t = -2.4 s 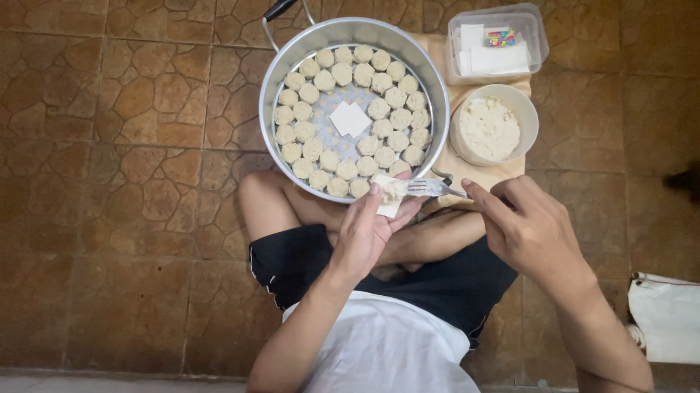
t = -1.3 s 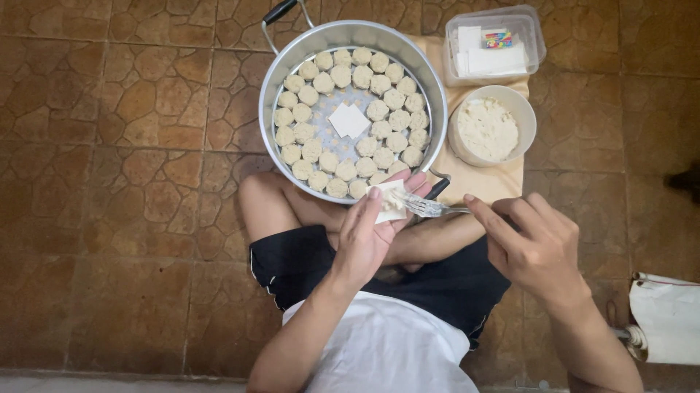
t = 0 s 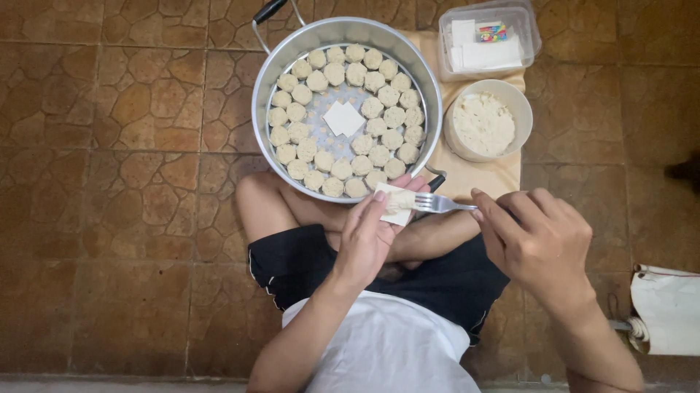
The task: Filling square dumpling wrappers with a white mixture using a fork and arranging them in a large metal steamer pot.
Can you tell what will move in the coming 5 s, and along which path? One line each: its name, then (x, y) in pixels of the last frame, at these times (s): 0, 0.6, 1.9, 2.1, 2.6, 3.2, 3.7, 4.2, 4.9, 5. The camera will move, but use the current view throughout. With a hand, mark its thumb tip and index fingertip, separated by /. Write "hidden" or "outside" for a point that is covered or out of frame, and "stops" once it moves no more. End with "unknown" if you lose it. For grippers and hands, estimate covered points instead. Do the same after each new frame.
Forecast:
left hand: (384, 196)/(411, 176) (391, 197)/(411, 179) (380, 198)/(406, 174) (383, 197)/(406, 175) (369, 194)/(402, 172) (388, 197)/(415, 183) (389, 207)/(409, 184) (389, 190)/(410, 177) (380, 191)/(398, 177) (378, 192)/(396, 174)
right hand: (482, 199)/(479, 189) (485, 203)/(486, 202) (474, 201)/(472, 195) (472, 201)/(471, 195) (472, 207)/(475, 205) (479, 199)/(480, 200) (487, 198)/(490, 199) (483, 210)/(464, 199) (493, 218)/(462, 196) (497, 215)/(466, 197)

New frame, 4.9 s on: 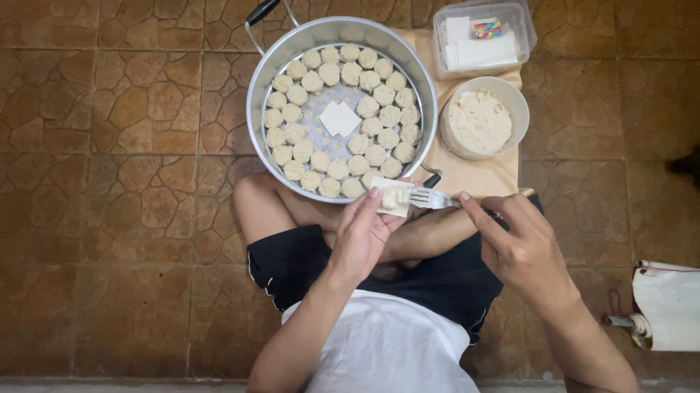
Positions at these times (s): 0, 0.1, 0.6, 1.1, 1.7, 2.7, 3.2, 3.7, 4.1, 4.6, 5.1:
metal fork: (451, 203) (452, 202) (448, 208) (443, 215) (453, 210) (460, 199) (451, 197) (451, 203) (451, 205) (453, 212) (450, 221)
left hand: (375, 190)/(393, 176) (373, 191)/(392, 173) (374, 194)/(395, 172) (372, 193)/(394, 174) (382, 200)/(404, 181) (392, 210)/(411, 185) (374, 190)/(403, 176) (376, 193)/(393, 173) (366, 193)/(389, 173) (376, 191)/(398, 173) (379, 201)/(407, 180)
right hand: (489, 216)/(458, 194) (493, 212)/(461, 195) (493, 210)/(469, 201) (486, 216)/(467, 211) (498, 214)/(469, 200) (499, 206)/(487, 197) (494, 218)/(475, 200) (484, 212)/(465, 214) (488, 215)/(465, 217) (495, 215)/(469, 215) (497, 226)/(476, 212)

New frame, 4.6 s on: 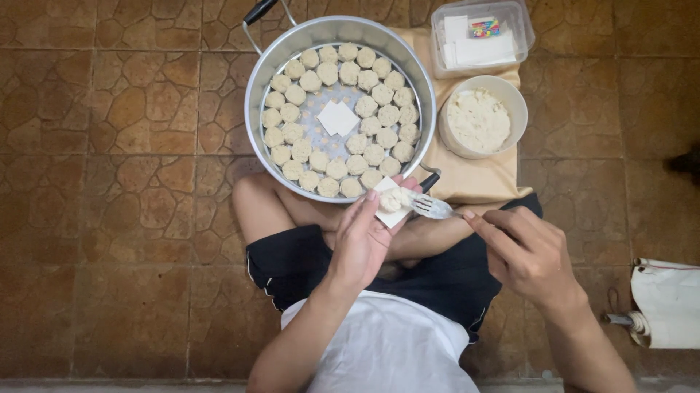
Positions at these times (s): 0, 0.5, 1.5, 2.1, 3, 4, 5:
metal fork: (452, 213) (448, 221) (462, 214) (463, 202) (459, 211) (450, 225) (458, 203)
square dumpling wrapper with white filling: (390, 201) (394, 205) (397, 210) (404, 207) (395, 210) (393, 212) (399, 208)
left hand: (374, 192)/(396, 174) (377, 202)/(405, 180) (383, 201)/(412, 185) (388, 204)/(417, 188) (376, 207)/(410, 179) (377, 203)/(409, 182) (383, 201)/(410, 186)
right hand: (494, 216)/(468, 216) (496, 226)/(474, 213) (510, 225)/(489, 209) (503, 214)/(490, 204) (507, 233)/(484, 211) (504, 240)/(481, 222) (507, 229)/(485, 211)

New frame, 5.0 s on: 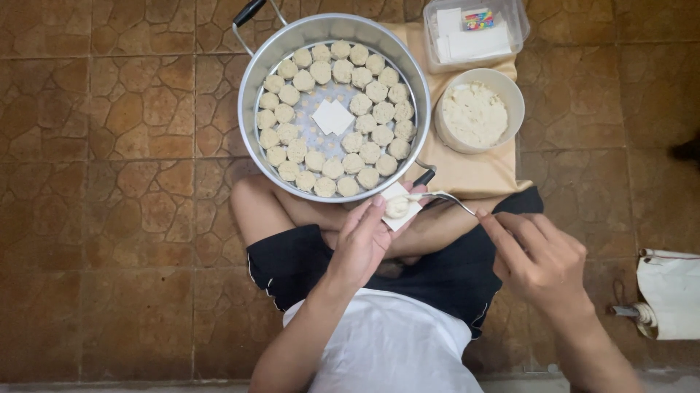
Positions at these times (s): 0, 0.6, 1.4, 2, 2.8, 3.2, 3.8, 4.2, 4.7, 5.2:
metal fork: (456, 201) (457, 222) (495, 207) (503, 143) (477, 118) (479, 115) (473, 114) (474, 111) (478, 110) (490, 113)
square dumpling wrapper with white filling: (397, 206) (389, 205) (383, 191) (374, 166) (373, 158) stops
left hand: (381, 200)/(408, 184) (370, 203)/(401, 178) (365, 191)/(392, 170) (361, 161)/(377, 146) (354, 149)/(376, 138) (358, 148)/(379, 139) stops
right hand: (506, 227)/(484, 208) (500, 239)/(480, 222) (523, 222)/(522, 206) (519, 148)/(524, 151) (488, 123)/(495, 128) (490, 115)/(495, 122) (485, 115)/(493, 127) (487, 114)/(495, 124) (491, 113)/(500, 120) (501, 120)/(511, 124)

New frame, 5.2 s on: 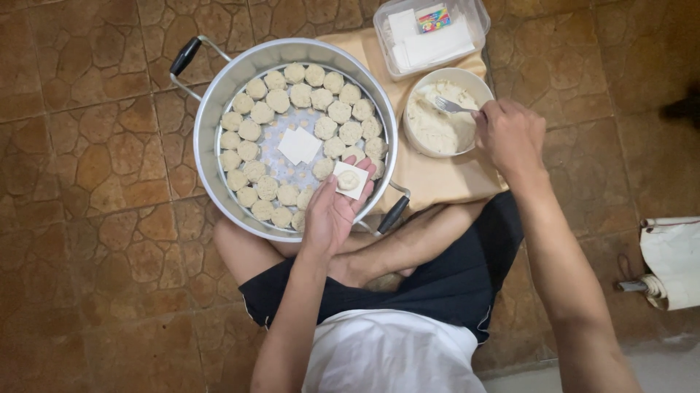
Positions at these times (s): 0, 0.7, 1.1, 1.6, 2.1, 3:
metal fork: (464, 109) (428, 190) (414, 200) (410, 202) (410, 218) (407, 232)
square dumpling wrapper with white filling: (349, 180) (354, 189) (347, 204) (353, 212) (346, 215) (350, 220)
left hand: (332, 175)/(350, 157) (335, 187)/(350, 160) (328, 207)/(342, 171) (335, 213)/(351, 177) (322, 219)/(345, 179) (337, 216)/(362, 186)
right hand: (476, 115)/(487, 118) (453, 190)/(451, 189) (431, 200)/(439, 198) (449, 218)/(439, 206) (445, 221)/(429, 214) (458, 230)/(435, 226)

